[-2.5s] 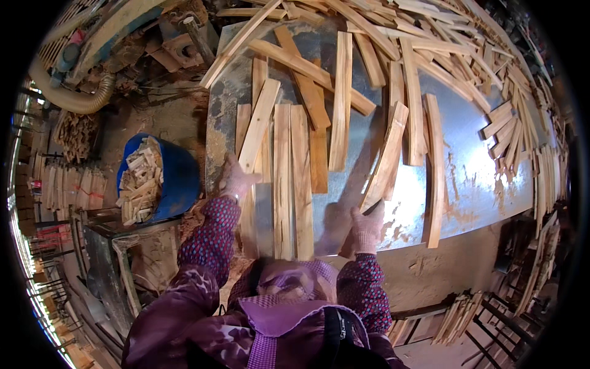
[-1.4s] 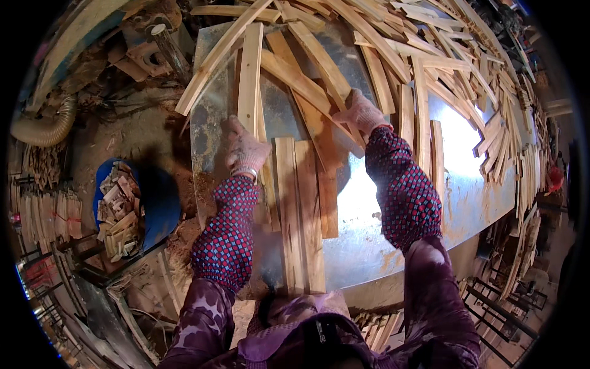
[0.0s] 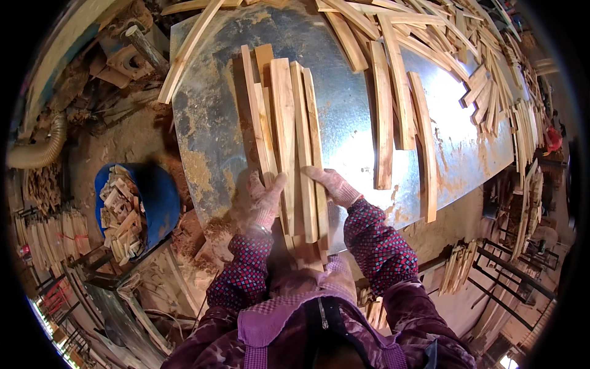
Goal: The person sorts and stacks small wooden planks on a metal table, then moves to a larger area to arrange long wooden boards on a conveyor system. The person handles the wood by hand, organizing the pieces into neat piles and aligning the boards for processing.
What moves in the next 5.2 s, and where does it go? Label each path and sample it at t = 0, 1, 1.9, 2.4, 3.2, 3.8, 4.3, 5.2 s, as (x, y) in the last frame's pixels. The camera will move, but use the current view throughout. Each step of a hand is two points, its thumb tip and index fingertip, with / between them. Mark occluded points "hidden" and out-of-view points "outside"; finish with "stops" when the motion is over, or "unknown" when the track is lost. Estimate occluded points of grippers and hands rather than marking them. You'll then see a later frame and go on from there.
bundle of wooden planks: (289, 152) (290, 140) (312, 164) (459, 234) (394, 311) (391, 304) (375, 288) (355, 286)
left hand: (282, 173)/(256, 170) (271, 163)/(285, 164) (270, 229)/(273, 220) (386, 225)/(396, 204) (397, 301)/(395, 294) (389, 252)/(379, 247) (393, 260)/(382, 257) (389, 268)/(380, 265)
right hand: (310, 168)/(308, 181) (313, 168)/(304, 170) (334, 219)/(324, 197) (432, 257)/(435, 229) (385, 301)/(377, 298) (382, 306)/(370, 314) (384, 315)/(382, 320) (382, 323)/(375, 324)

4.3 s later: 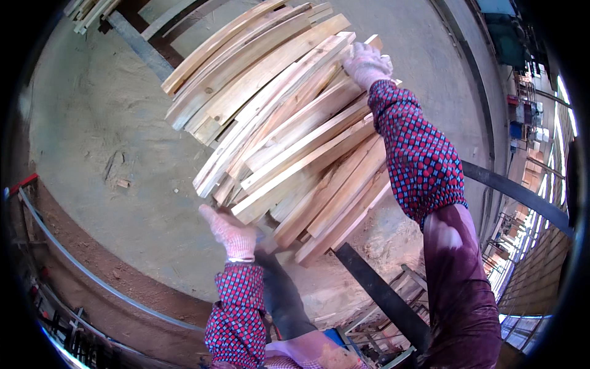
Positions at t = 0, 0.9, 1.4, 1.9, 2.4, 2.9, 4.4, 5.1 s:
bundle of wooden planks: (290, 134) (305, 139) (286, 139) (308, 111) (308, 111) hidden hidden hidden
long wooden plank: hidden hidden hidden hidden (143, 328) (143, 328) (143, 328) (135, 341)
left hand: (205, 206)/(221, 197) (226, 203)/(236, 191) (212, 163)/(205, 156) (269, 263)/(244, 250) outside outside outside outside
right hand: (346, 56)/(359, 46) (364, 39)/(368, 45) (317, 141)/(315, 110) (317, 139)/(314, 112) outside/(140, 355) outside outside outside

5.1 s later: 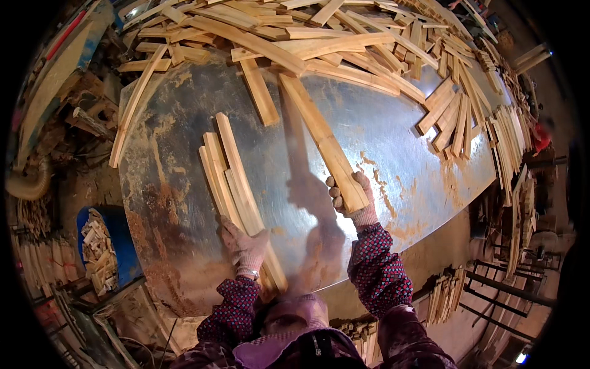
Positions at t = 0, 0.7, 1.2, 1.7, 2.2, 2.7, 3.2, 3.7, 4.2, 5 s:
long wooden plank: (324, 140) (301, 146) (288, 145) (291, 152) (301, 159) (273, 177) (260, 188) hidden hidden hidden
short wooden plank: (260, 92) (260, 92) (260, 92) (260, 92) (260, 92) (260, 92) (260, 92) (254, 84) (266, 8) hidden
left hand: (263, 230)/(220, 218) (262, 232)/(218, 218) (260, 231)/(217, 218) (262, 231)/(220, 219) (262, 228)/(219, 216) (262, 228)/(221, 217) (274, 231)/(228, 218) (276, 233)/(239, 219) (277, 239)/(242, 225) (268, 242)/(231, 222)
right hand: (359, 172)/(330, 170) (349, 196)/(316, 191) (331, 214)/(307, 199) (317, 226)/(308, 211) (328, 235)/(311, 224) (300, 250)/(295, 238) (279, 263)/(280, 237) (262, 118)/(277, 100) outside (291, 229)/(293, 218)

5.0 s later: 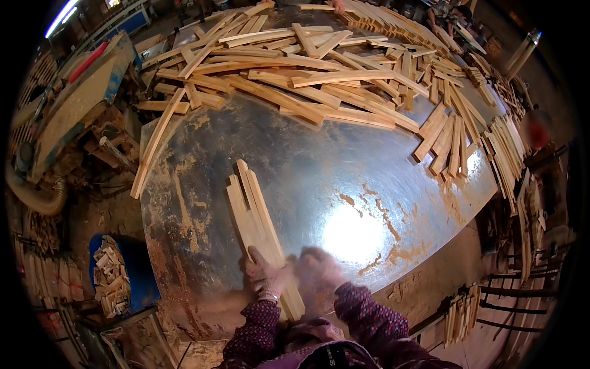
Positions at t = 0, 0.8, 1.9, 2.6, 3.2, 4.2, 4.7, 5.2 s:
bundle of wooden planks: (261, 235) (270, 237) (271, 240) (414, 303) outside outside stops
long wooden plank: (277, 97) (266, 104) hidden hidden hidden hidden hidden hidden
left hand: (287, 269)/(253, 250) (293, 279)/(263, 262) (280, 274)/(255, 259) (401, 329)/(400, 309) outside outside/(358, 360) (290, 366)/(288, 356) outside
right hand: (308, 257)/(309, 248) (308, 145)/(309, 141) (293, 275)/(299, 273) (405, 329)/(396, 325) outside outside outside outside

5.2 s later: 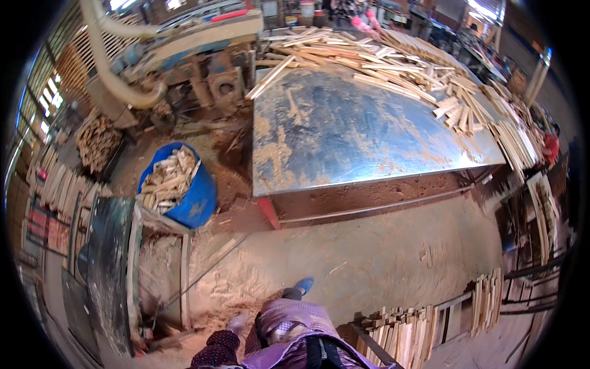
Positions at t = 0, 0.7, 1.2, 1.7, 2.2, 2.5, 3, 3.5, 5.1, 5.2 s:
left hand: (250, 311)/(249, 313) (259, 365)/(258, 361) outside outside outside outside (100, 351)/(101, 351) (96, 350)/(97, 349) (50, 269)/(51, 269) (50, 266)/(51, 267)
right hand: (354, 336)/(361, 338) (346, 345)/(355, 339) (281, 347)/(289, 340) (219, 367)/(221, 360) outside outside (119, 350)/(123, 349) (91, 329)/(94, 328) (65, 266)/(67, 266) (65, 263)/(68, 263)

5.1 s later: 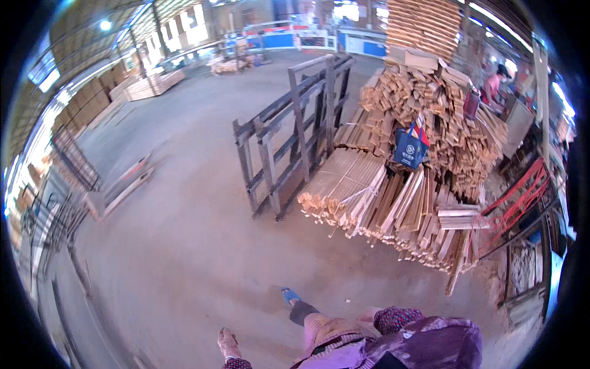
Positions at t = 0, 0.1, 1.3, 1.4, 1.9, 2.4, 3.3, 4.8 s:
left hand: (229, 330)/(232, 331) (223, 319)/(226, 322) (181, 178)/(183, 177) (182, 178)/(183, 178) (179, 156)/(179, 158) (180, 121)/(180, 122) (185, 92)/(185, 94) (185, 86)/(185, 88)
right hand: (356, 319)/(358, 316) (339, 309)/(343, 308) (240, 176)/(246, 180) (233, 164)/(238, 167) (211, 121)/(214, 124) (215, 116)/(218, 118) (210, 95)/(212, 96) (203, 80)/(204, 81)

